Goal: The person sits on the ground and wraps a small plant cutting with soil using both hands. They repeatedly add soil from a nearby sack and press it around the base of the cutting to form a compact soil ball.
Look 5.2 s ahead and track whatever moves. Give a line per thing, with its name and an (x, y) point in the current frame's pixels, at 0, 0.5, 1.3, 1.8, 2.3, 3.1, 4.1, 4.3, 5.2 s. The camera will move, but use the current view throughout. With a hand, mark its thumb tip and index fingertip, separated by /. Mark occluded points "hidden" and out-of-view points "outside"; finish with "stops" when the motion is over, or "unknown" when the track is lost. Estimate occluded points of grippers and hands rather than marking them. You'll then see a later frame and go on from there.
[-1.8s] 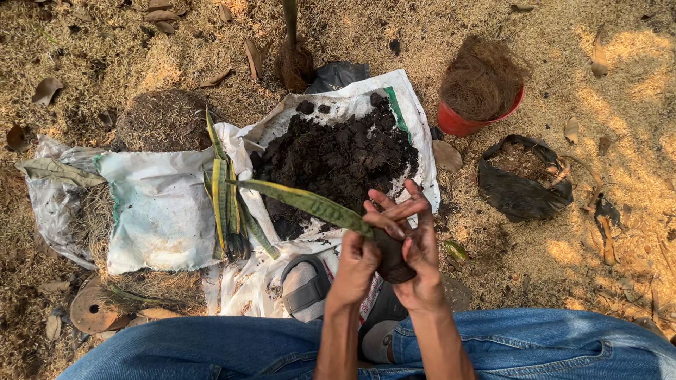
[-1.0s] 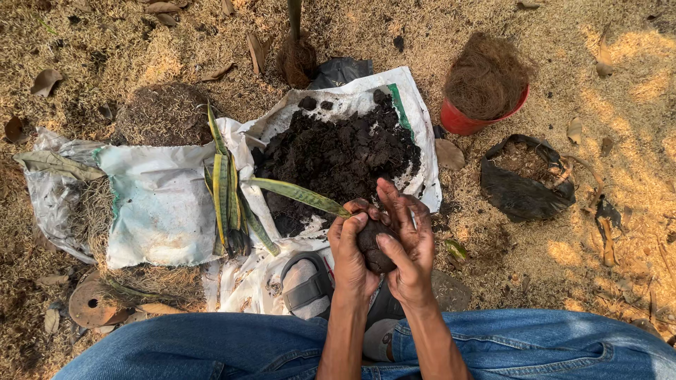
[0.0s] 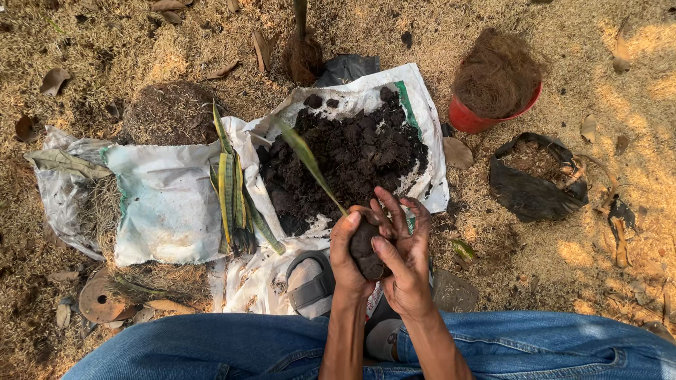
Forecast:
snake plant cutting with soil ball: (364, 241) (376, 244) (397, 239) (373, 248) (381, 255) (443, 256) (510, 304) (504, 307) (486, 307)
left hand: (352, 217)/(374, 222) (369, 218)/(374, 213) (406, 225)/(408, 202) (361, 226)/(370, 227) (361, 226)/(377, 231) (430, 231)/(442, 243) (499, 269)/(516, 279) (492, 269)/(504, 286) (494, 290)/(501, 289)
right hand: (378, 240)/(398, 198) (381, 241)/(403, 200) (450, 225)/(435, 198) (380, 249)/(404, 204) (391, 249)/(403, 206) (466, 255)/(502, 221) (560, 318)/(553, 294) (558, 322)/(565, 306) (530, 299)/(515, 281)

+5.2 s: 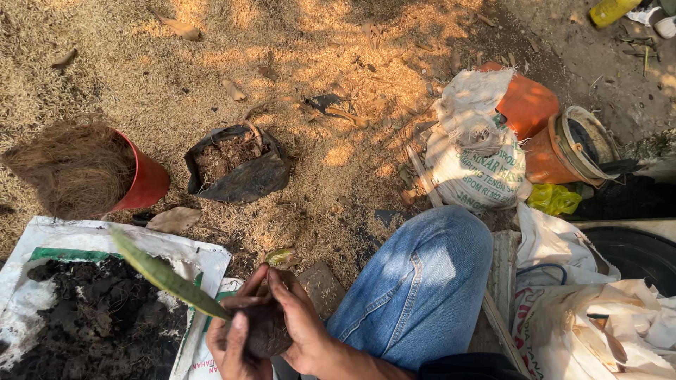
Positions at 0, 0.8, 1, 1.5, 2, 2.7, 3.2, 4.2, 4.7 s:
snake plant cutting with soil ball: (259, 326) (258, 314) (252, 314) (248, 315) (225, 331) (232, 326) (237, 323) outside outside
left hand: (242, 315)/(252, 300) (244, 301)/(250, 285) (229, 299)/(254, 294) (233, 301)/(244, 282) (204, 318)/(224, 306) (209, 321)/(224, 301) (207, 314)/(222, 294) outside outside
right hand: (275, 276)/(262, 272) (277, 270)/(273, 261) (252, 316)/(276, 271) (256, 291)/(274, 254) (238, 322)/(250, 273) (225, 330)/(241, 270) (273, 281)/(249, 273) outside outside

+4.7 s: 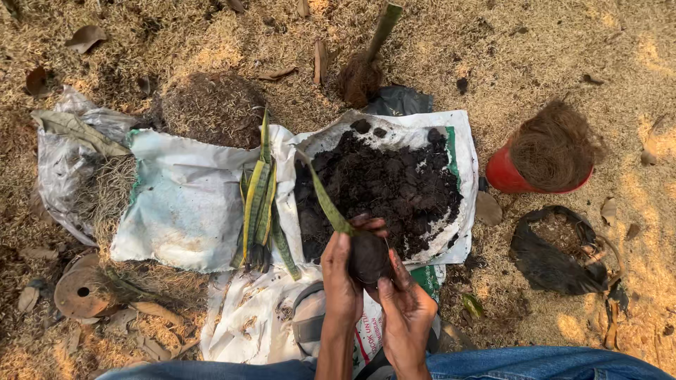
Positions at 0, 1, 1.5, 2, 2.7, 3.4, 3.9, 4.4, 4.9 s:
snake plant cutting with soil ball: (367, 253) (392, 284) (428, 294) (415, 302) (415, 303) (420, 301) (468, 337) (469, 346) (427, 326)
left hand: (343, 237)/(363, 224) (382, 265)/(392, 261) (431, 291)/(431, 267) (406, 287)/(414, 274) (411, 280)/(423, 278) (420, 284)/(422, 261) (468, 307)/(469, 306) (466, 308)/(471, 304) (418, 299)/(429, 300)
right hand: (385, 279)/(389, 256) (409, 305)/(415, 283) (442, 319)/(445, 297) (420, 328)/(430, 298) (419, 327)/(430, 298) (411, 327)/(434, 291) (554, 372)/(519, 297) outside/(528, 314) (477, 356)/(471, 316)

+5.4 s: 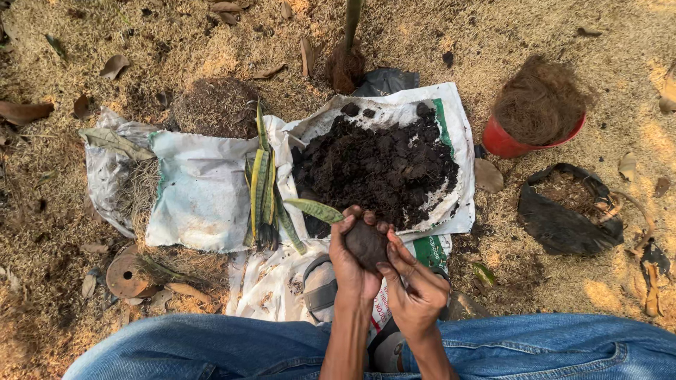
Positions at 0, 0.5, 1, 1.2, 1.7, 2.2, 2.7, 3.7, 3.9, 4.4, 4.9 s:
snake plant cutting with soil ball: (362, 241) (368, 241) (367, 243) (406, 252) (414, 258) (299, 242) (302, 240) (315, 240) (319, 241) (358, 239) (377, 238)
small clump of dark soil: hidden hidden hidden hidden hidden hidden (338, 187) (374, 191) (383, 190) (412, 221) (405, 207)
left hand: (349, 217)/(356, 215) (353, 221)/(363, 219) (358, 221)/(370, 216) (377, 217)/(414, 221) (415, 232)/(420, 228) (273, 228)/(279, 224) (274, 220)/(281, 217) (291, 213)/(297, 210) (294, 213)/(303, 211) (342, 205)/(348, 209) (362, 207)/(368, 208)
right hand: (385, 263)/(391, 244) (385, 258)/(393, 233) (408, 265)/(405, 238) (452, 269)/(440, 220) (477, 233)/(446, 223) (372, 183)/(368, 178) (325, 184)/(330, 156) (375, 153)/(370, 170) (377, 150)/(371, 172) (436, 179)/(420, 215) (417, 182)/(403, 203)

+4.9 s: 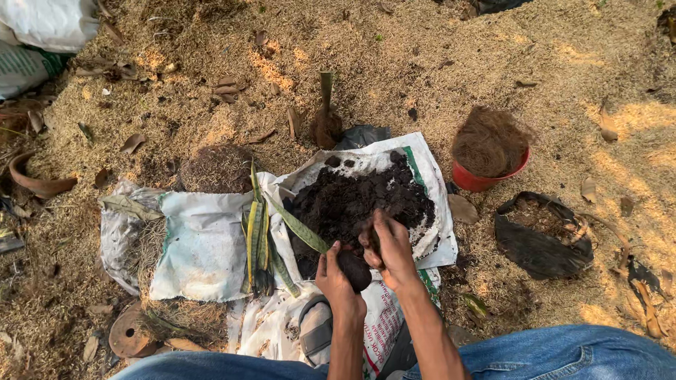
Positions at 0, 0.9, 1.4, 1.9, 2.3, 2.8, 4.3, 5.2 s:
snake plant cutting with soil ball: (350, 266) (350, 261) (350, 261) (348, 251) (347, 261) stops
small clump of dark soil: (373, 236) (387, 229) (390, 230) (388, 229) (388, 233) (372, 247) (380, 239) (368, 258)
left hand: (334, 239)/(339, 240) (315, 249)/(342, 233) (315, 248)/(341, 234) (322, 243)/(341, 229) (330, 244)/(344, 236) (331, 242)/(340, 237) (339, 252)/(343, 237) (327, 244)/(351, 236)
right hand: (379, 214)/(371, 233) (401, 205)/(382, 225) (405, 199)/(392, 209) (403, 203)/(391, 219) (396, 204)/(379, 220) (355, 261)/(357, 243) (381, 249)/(377, 233) (373, 269)/(371, 244)

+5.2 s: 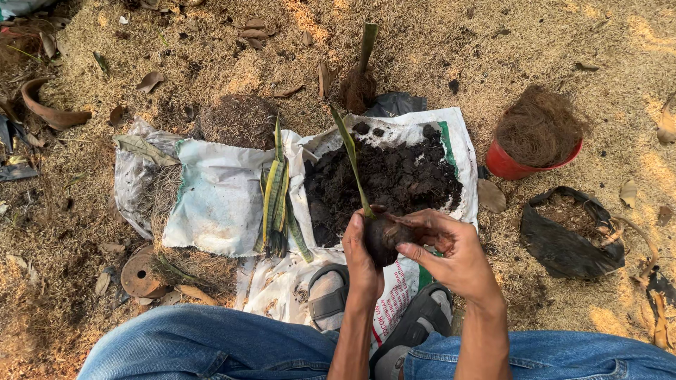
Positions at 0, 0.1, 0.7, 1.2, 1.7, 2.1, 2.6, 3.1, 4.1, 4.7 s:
snake plant cutting with soil ball: (378, 234) (380, 235) (376, 228) (388, 233) (383, 229) (374, 229) (348, 230) (334, 234) (339, 236) (371, 231)
small clump of dark soil: (398, 234) (397, 234) (398, 224) (414, 229) (404, 228) (394, 227) (367, 224) (349, 221) (354, 221) (393, 228)
left hand: (356, 214)/(381, 208) (363, 218)/(382, 210) (394, 236)/(386, 211) (422, 241)/(390, 212) (417, 234)/(378, 210) (403, 225)/(367, 210) (378, 218)/(340, 212) (358, 220)/(336, 216) (361, 222)/(339, 215) (379, 236)/(377, 211)
right hand: (402, 247)/(403, 220) (401, 250)/(400, 223) (404, 241)/(411, 207) (408, 243)/(411, 217) (409, 240)/(409, 232) (418, 265)/(416, 257) (446, 279)/(440, 276) (413, 267)/(424, 277) (390, 280)/(401, 284) (400, 254)/(402, 214)

